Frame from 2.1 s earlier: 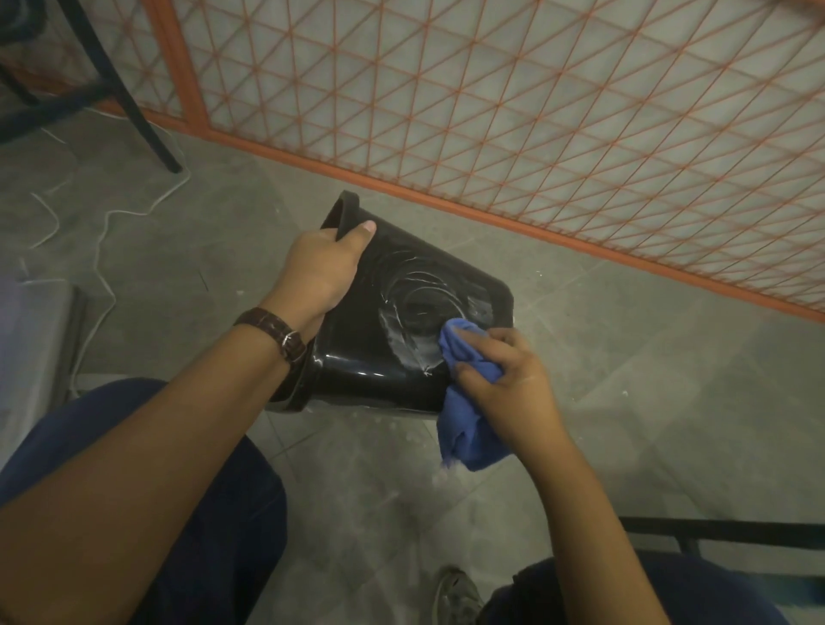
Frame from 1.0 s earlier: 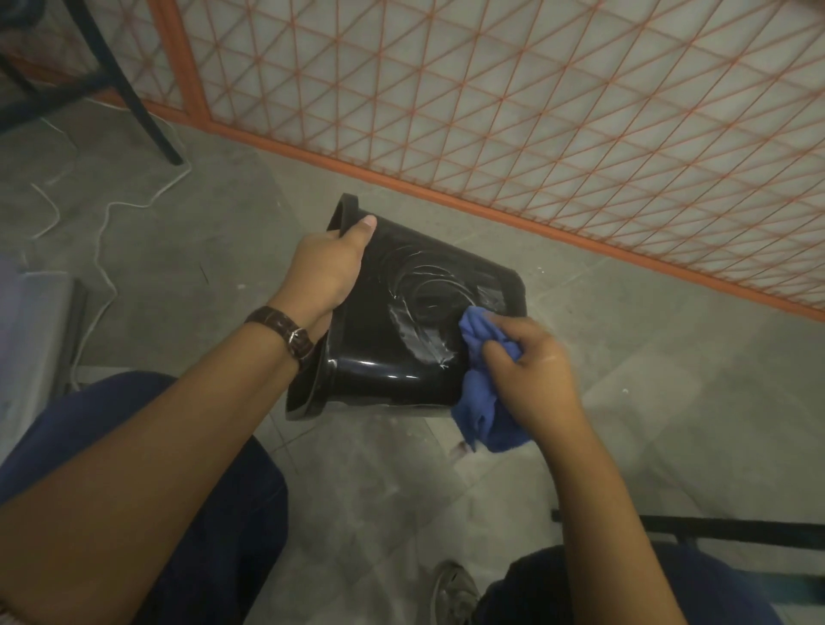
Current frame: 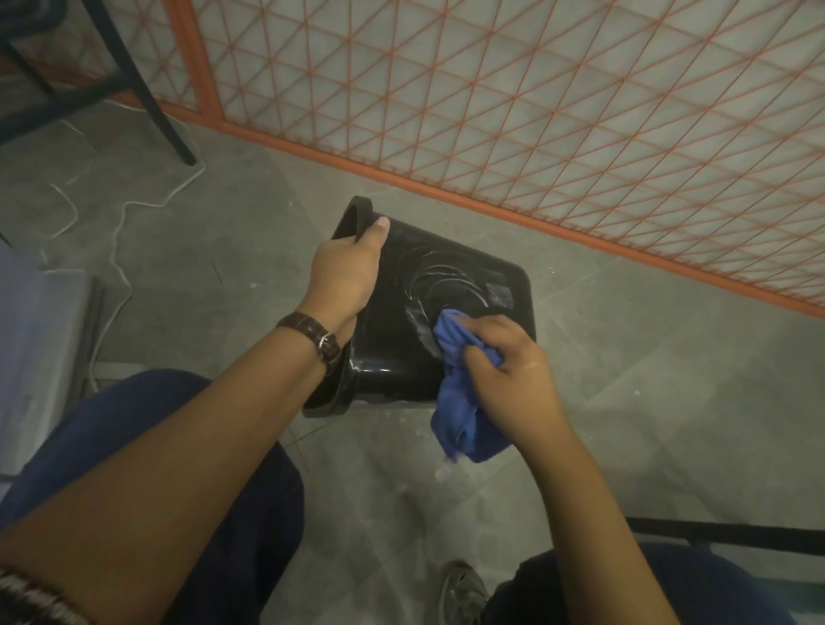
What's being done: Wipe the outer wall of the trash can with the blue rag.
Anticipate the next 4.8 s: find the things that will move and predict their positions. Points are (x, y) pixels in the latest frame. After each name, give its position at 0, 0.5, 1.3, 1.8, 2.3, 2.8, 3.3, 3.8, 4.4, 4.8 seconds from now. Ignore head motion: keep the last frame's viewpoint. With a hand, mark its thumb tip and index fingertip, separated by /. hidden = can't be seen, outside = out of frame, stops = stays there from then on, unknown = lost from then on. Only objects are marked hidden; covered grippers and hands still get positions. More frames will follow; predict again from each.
black plastic trash can: (416, 312) (415, 311) (418, 298) (417, 300) (425, 301) (433, 307) (429, 303) (425, 308) (415, 306) (423, 288)
blue rag: (464, 389) (476, 397) (462, 376) (479, 384) (461, 370) (453, 373) (417, 373) (400, 377) (534, 389) (518, 350)
left hand: (386, 214)/(392, 251) (390, 210)/(392, 253) (387, 199)/(396, 240) (384, 199)/(390, 240) (386, 204)/(393, 243) (392, 210)/(397, 253) (399, 214)/(400, 261) (395, 215)/(397, 261) (386, 200)/(379, 240) (422, 207)/(407, 245)
right hand: (467, 346)/(441, 330) (474, 341)/(448, 335) (462, 328)/(435, 318) (471, 333)/(452, 314) (475, 316)/(458, 293) (451, 327)/(440, 305) (410, 338)/(398, 308) (387, 340)/(376, 309) (529, 332)/(516, 311) (532, 288)/(526, 281)

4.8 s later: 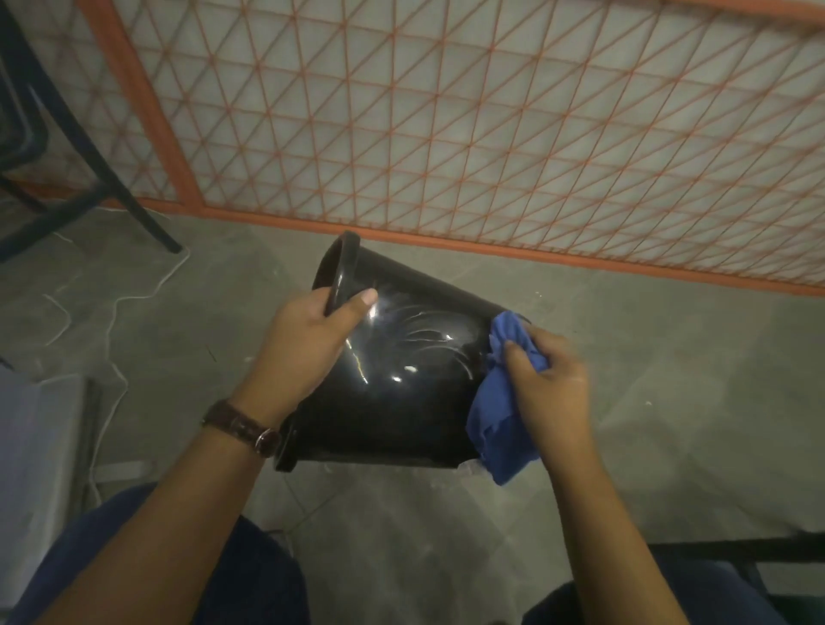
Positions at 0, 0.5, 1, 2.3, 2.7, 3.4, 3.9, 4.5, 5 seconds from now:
black plastic trash can: (396, 361) (402, 368) (396, 369) (403, 377) (405, 388) (407, 382) (392, 386) (412, 395) (387, 401)
blue rag: (501, 402) (488, 400) (487, 407) (485, 405) (483, 414) (444, 407) (446, 415) (476, 406) (433, 398)
left hand: (381, 286)/(374, 322) (383, 283)/(370, 311) (382, 277)/(369, 311) (383, 295)/(384, 328) (396, 303)/(396, 335) (387, 301)/(387, 338) (393, 304)/(391, 336) (416, 327)/(403, 372) (427, 334)/(417, 370)
right hand: (505, 338)/(496, 334) (485, 345)/(473, 325) (489, 346)/(474, 334) (485, 345)/(471, 320) (484, 349)/(467, 329) (441, 361)/(428, 327) (446, 362)/(439, 343) (479, 344)/(473, 322) (423, 357)/(406, 320)

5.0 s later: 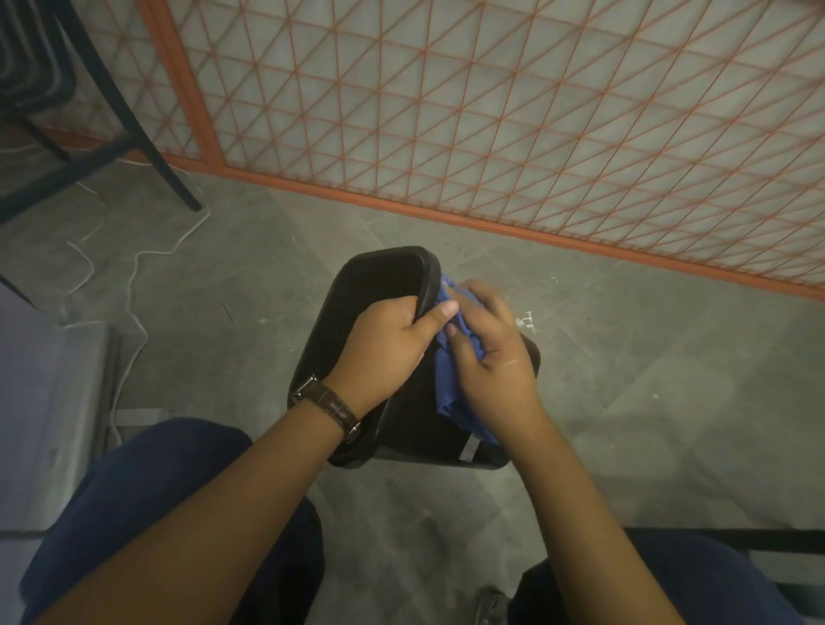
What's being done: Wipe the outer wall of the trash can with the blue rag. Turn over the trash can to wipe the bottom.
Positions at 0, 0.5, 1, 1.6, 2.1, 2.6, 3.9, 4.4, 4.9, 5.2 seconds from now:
black plastic trash can: (412, 361) (424, 360) (424, 335) (428, 382) (401, 349) (365, 335) (435, 363) (424, 336) (432, 364) (421, 351)
blue rag: (458, 362) (427, 373) (411, 442) (504, 336) (503, 274) (431, 288) (436, 355) (525, 398) (610, 439) (592, 436)
left hand: (458, 298)/(443, 334) (419, 275)/(409, 322) (392, 247)/(376, 300) (473, 344)/(457, 356) (477, 350)/(448, 373) (438, 334)/(432, 344) (384, 276)/(393, 288) (341, 252)/(357, 264) (358, 228)/(394, 248) (411, 249)/(437, 279)
right hand: (450, 321)/(437, 284) (422, 364)/(401, 341) (421, 446)/(387, 439) (504, 316)/(510, 294) (528, 239)/(510, 239) (435, 287)/(443, 287) (418, 387)/(387, 373) (533, 395)/(508, 406) (609, 385)/(573, 360) (607, 381)/(584, 366)

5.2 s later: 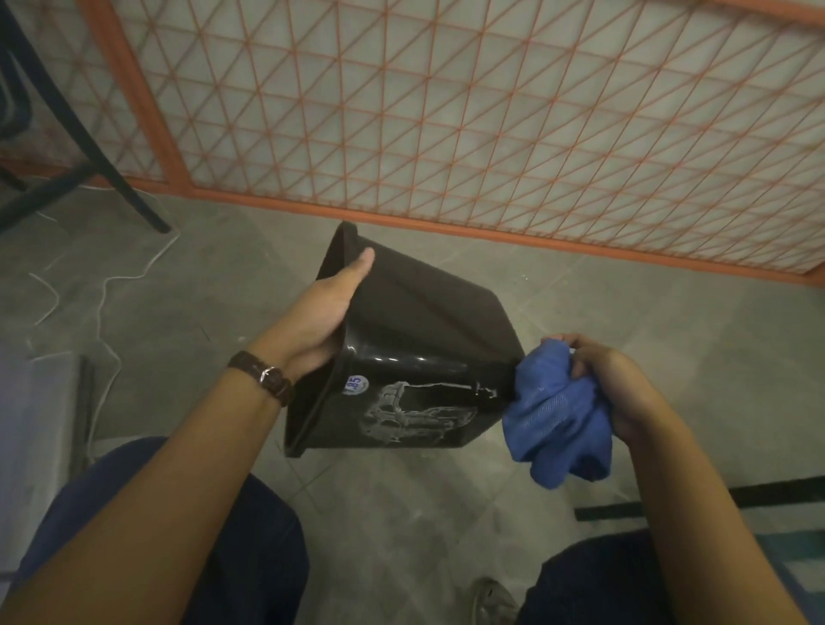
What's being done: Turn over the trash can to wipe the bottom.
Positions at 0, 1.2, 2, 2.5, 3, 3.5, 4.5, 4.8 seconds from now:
black plastic trash can: (396, 350) (426, 362) (401, 353) (402, 353) (415, 349) (406, 342) (397, 344) (390, 330)
blue rag: (557, 415) (515, 318) (508, 331) (515, 362) (518, 343) (473, 346) (413, 385) (486, 370)
left hand: (379, 256)/(405, 282) (366, 286)/(378, 300) (347, 278)/(355, 287) (354, 278)/(362, 285) (366, 285)/(376, 290) (348, 275)/(355, 284) (346, 279)/(354, 287) (344, 268)/(353, 278)
right hand: (566, 364)/(545, 352) (506, 329)/(504, 305) (496, 330)/(508, 295) (504, 336)/(501, 316) (516, 327)/(510, 300) (473, 340)/(464, 309) (422, 394)/(396, 375) (489, 356)/(470, 344)

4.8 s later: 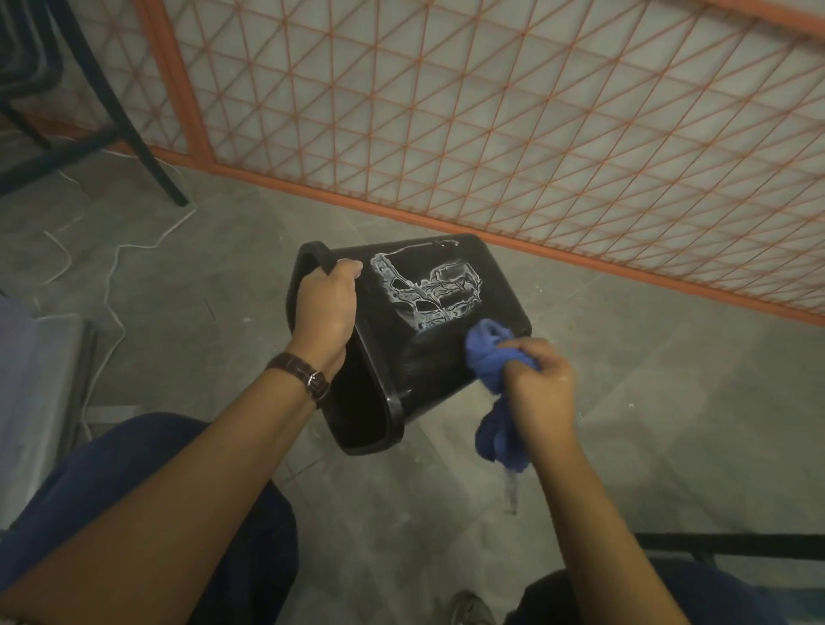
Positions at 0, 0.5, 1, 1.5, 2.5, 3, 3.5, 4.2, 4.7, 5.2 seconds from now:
black plastic trash can: (401, 330) (400, 343) (393, 348) (403, 349) (413, 354) (429, 364) (423, 378) (420, 364) (404, 360) (415, 368)
blue rag: (496, 383) (490, 360) (486, 380) (509, 374) (524, 352) (541, 364) (532, 372) (503, 347) (483, 345) (484, 348)
left hand: (359, 260)/(368, 271) (389, 276)/(401, 281) (397, 276)/(402, 280) (398, 284)/(399, 290) (420, 308)/(409, 318) (433, 330)/(430, 338) (427, 333)/(418, 348) (418, 316)/(420, 323) (411, 309)/(409, 318) (418, 318)/(419, 325)
right hand: (502, 368)/(482, 354) (489, 342)/(482, 324) (494, 357)/(478, 340) (522, 344)/(507, 329) (525, 326)/(519, 301) (560, 330)/(553, 308) (551, 341)/(535, 330) (498, 329)/(500, 277) (479, 336)/(469, 284) (490, 346)/(460, 308)

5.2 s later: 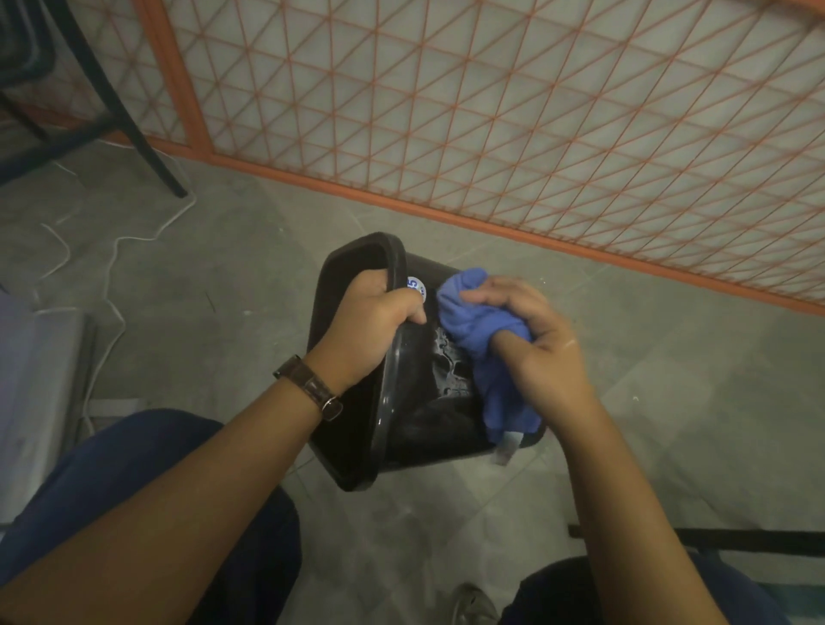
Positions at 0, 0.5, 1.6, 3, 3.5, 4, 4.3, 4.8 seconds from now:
black plastic trash can: (416, 363) (409, 379) (415, 374) (417, 361) (421, 356) (422, 351) (421, 356) (418, 369)
blue rag: (489, 343) (498, 353) (478, 355) (511, 375) (500, 375) (473, 370) (433, 389) (414, 401)
left hand: (420, 312)/(421, 320) (429, 332)/(422, 342) (435, 284)/(444, 310) (397, 272)/(414, 279) (400, 287)/(415, 295) (392, 311)/(385, 315) (396, 297)/(397, 305) (399, 261)/(414, 294)
right hand: (495, 340)/(463, 302) (508, 341)/(476, 310) (479, 352)/(446, 316) (506, 344)/(486, 318) (499, 337)/(483, 310) (473, 348)/(458, 319) (425, 383)/(399, 354) (405, 391)/(390, 353)

